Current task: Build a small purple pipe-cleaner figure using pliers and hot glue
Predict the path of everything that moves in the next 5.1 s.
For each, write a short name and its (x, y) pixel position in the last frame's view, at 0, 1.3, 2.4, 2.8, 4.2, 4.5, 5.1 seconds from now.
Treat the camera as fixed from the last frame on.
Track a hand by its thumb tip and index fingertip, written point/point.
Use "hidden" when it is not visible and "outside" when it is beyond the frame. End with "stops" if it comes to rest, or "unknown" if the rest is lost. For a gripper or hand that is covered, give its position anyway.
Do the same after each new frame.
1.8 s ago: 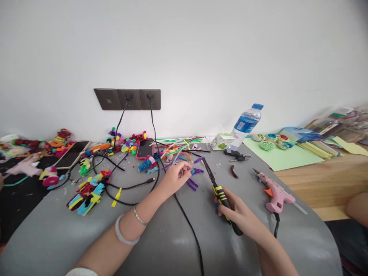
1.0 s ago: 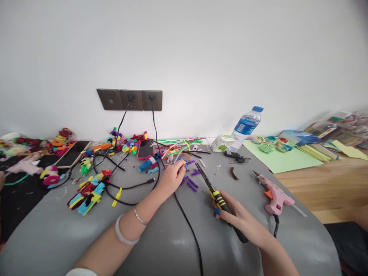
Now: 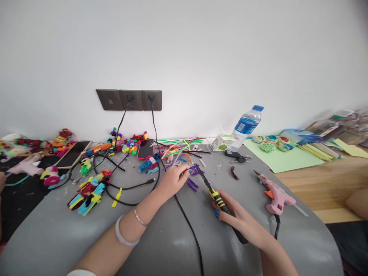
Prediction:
yellow and black pliers: (218, 200) (218, 201) (218, 204) (217, 203) (239, 194) (248, 189) (227, 180)
short purple pipe cleaner: (193, 167) (193, 168) (193, 173) (193, 172) (197, 175) hidden hidden
left hand: (188, 172)/(190, 175) (188, 171)/(192, 171) (190, 174)/(193, 176) (190, 173)/(193, 176) (172, 163)/(177, 163) (170, 165)/(172, 162) (167, 165)/(170, 158)
right hand: (218, 211)/(208, 194) (218, 213)/(209, 196) (218, 217)/(209, 197) (217, 216)/(208, 197) (236, 198)/(225, 186) (241, 193)/(234, 184) (223, 188)/(233, 179)

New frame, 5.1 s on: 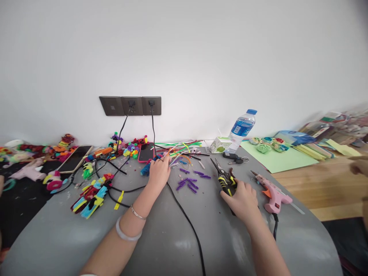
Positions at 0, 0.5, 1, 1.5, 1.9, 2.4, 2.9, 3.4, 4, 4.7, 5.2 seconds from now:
long purple pipe cleaner: hidden (185, 157) (193, 158) (201, 164) (208, 174) (216, 174) (213, 171) (210, 172) stops
left hand: (167, 167)/(170, 161) (172, 163)/(173, 161) (179, 159)/(176, 162) (187, 168)/(183, 170) (187, 170)/(187, 172) (188, 181)/(191, 178) (189, 174)/(191, 173) (190, 173)/(193, 171) (192, 174)/(195, 170) (192, 171)/(191, 170) (190, 172)/(191, 170)
right hand: (223, 189)/(232, 180) (219, 184)/(230, 175) (221, 183)/(227, 174) (212, 177)/(208, 178) (207, 167)/(201, 172) (208, 168)/(205, 170) (206, 169)/(203, 167) (201, 171)/(204, 172) (198, 172)/(201, 171) (199, 172)/(198, 172) (200, 171)/(198, 173)

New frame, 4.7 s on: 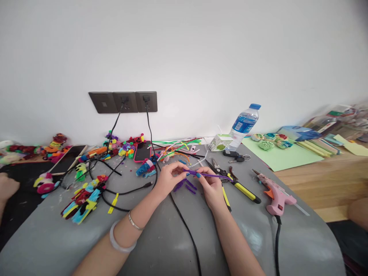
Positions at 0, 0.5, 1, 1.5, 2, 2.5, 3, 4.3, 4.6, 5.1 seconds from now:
long purple pipe cleaner: (209, 176) (210, 176) (210, 174) (207, 174) (207, 174) (205, 173) (202, 174) (201, 176) (202, 174) (199, 177)
left hand: (190, 172)/(189, 171) (187, 174)/(189, 171) (187, 172)/(190, 170) (190, 173)/(189, 172) (191, 173)/(189, 173) (192, 174)/(190, 174) (194, 175)/(191, 177) (190, 175)/(183, 178) (192, 187)/(185, 185) (191, 197)/(185, 193)
right hand: (197, 173)/(196, 173) (198, 172)/(197, 174) (198, 173)/(198, 171) (200, 174)/(198, 175) (200, 174)/(197, 175) (201, 175)/(197, 177) (202, 178)/(197, 181) (197, 177)/(195, 176) (197, 179)/(195, 179) (194, 184)/(194, 182)

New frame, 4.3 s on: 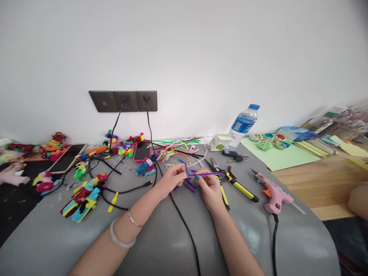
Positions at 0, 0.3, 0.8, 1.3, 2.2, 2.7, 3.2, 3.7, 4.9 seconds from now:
long purple pipe cleaner: (201, 175) (202, 173) (199, 176) (203, 173) (204, 176) (202, 174) (201, 174) (201, 171) (196, 168)
left hand: (190, 174)/(183, 177) (192, 186)/(185, 184) (191, 196)/(185, 192) (193, 184)/(189, 186) (190, 178)/(195, 179) (190, 178)/(193, 178) (190, 177)/(192, 177) (189, 176)/(192, 177) (188, 175)/(188, 174)
right hand: (197, 176)/(195, 175) (197, 178)/(195, 178) (194, 183)/(194, 181) (198, 176)/(200, 174) (200, 175)/(203, 175) (199, 175)/(203, 175) (198, 174)/(200, 171) (198, 174)/(199, 168) (204, 177)/(205, 172)

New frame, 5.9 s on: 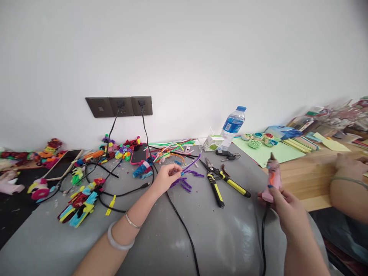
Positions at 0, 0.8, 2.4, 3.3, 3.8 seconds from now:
pink hot glue gun: (248, 188) (213, 183) (211, 184) (247, 185) (263, 186)

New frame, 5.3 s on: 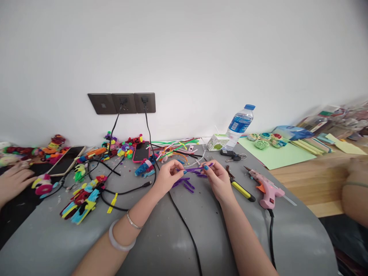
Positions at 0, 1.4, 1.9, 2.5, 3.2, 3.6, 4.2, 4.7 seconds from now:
right hand: (205, 166)/(205, 167) (204, 168)/(204, 169) (203, 169)/(203, 171) (202, 170)/(202, 172) (202, 170)/(201, 173) (200, 171)/(200, 173) stops

